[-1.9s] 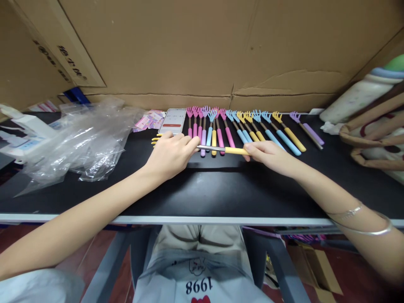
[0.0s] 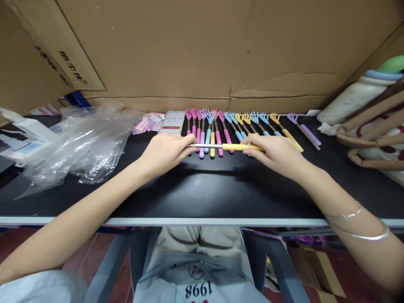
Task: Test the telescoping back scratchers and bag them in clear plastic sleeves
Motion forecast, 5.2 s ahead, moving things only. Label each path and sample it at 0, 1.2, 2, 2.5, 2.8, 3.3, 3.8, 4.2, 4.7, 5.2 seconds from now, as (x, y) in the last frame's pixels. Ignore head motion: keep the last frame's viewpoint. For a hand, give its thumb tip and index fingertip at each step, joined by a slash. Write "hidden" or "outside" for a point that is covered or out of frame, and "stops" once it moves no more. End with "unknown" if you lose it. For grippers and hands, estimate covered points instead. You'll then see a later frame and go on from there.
yellow telescoping back scratcher: (215, 146) (222, 139) (218, 150) (217, 149) (218, 147) (218, 149) (217, 148) (216, 156) (215, 155) (214, 151)
left hand: (195, 147)/(190, 146) (190, 139)/(185, 138) (188, 140)/(185, 147) (194, 144)/(185, 147) (195, 146)/(186, 147) (196, 148)/(187, 148) (198, 148)/(187, 149) (201, 153)/(189, 154) (200, 153)/(190, 155) (199, 150)/(189, 152)
right hand: (242, 149)/(243, 149) (256, 142)/(254, 144) (248, 149)/(244, 154) (243, 146)/(242, 151) (244, 146)/(244, 148) (245, 151)/(244, 147) (244, 148)/(243, 150) (240, 151)/(242, 159) (236, 150)/(241, 158) (236, 154)/(239, 154)

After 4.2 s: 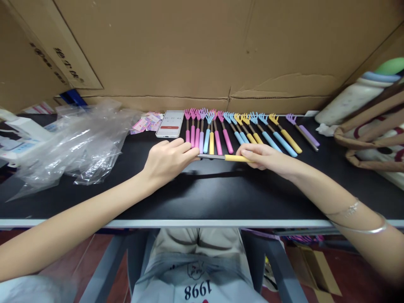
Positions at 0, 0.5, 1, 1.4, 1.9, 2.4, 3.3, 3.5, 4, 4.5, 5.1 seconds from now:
yellow telescoping back scratcher: (215, 157) (213, 156) (213, 151) (212, 148) (211, 152) (209, 156) (208, 154) (208, 154) (208, 154) (207, 157) (206, 151)
right hand: (239, 152)/(241, 160) (235, 151)/(240, 158) (235, 154)/(238, 155) (241, 151)/(244, 150) (240, 155)/(242, 159) (236, 156)/(244, 168) (236, 156)/(244, 165) (234, 157)/(241, 161) (234, 157)/(240, 160) (231, 158)/(242, 168) (234, 154)/(233, 162)

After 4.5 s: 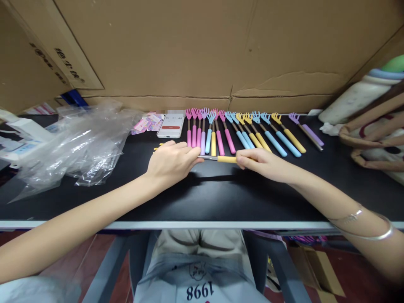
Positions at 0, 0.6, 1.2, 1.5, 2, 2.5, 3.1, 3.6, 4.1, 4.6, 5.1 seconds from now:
yellow telescoping back scratcher: (209, 157) (208, 151) (215, 149) (216, 151) (215, 153) (220, 158) (221, 159) (222, 165) stops
left hand: (201, 155)/(189, 159) (201, 152)/(190, 150) (195, 147)/(186, 149) (196, 151)/(185, 153) (196, 153)/(186, 155) (202, 158)/(195, 158) (189, 164)/(189, 155) (186, 173)/(189, 162) (180, 170)/(185, 160) stops
right hand: (234, 159)/(245, 169) (238, 154)/(236, 162) (244, 152)/(244, 156) (244, 153)/(244, 155) (243, 155)/(245, 154) (234, 163)/(232, 158) (244, 164)/(243, 160) (247, 171)/(248, 165) (250, 169)/(254, 165) (252, 170)/(256, 167) (252, 170)/(256, 167)

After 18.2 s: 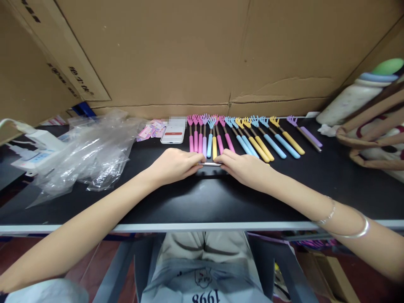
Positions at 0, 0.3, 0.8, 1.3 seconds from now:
yellow telescoping back scratcher: (216, 165) (221, 161) (232, 150) (235, 150)
left hand: (199, 164)/(199, 163) (198, 161)/(192, 162) (157, 151)/(151, 154) (129, 155)/(128, 155)
right hand: (222, 165)/(218, 163) (232, 162)/(230, 161) (293, 152)/(292, 149) (326, 152)/(322, 146)

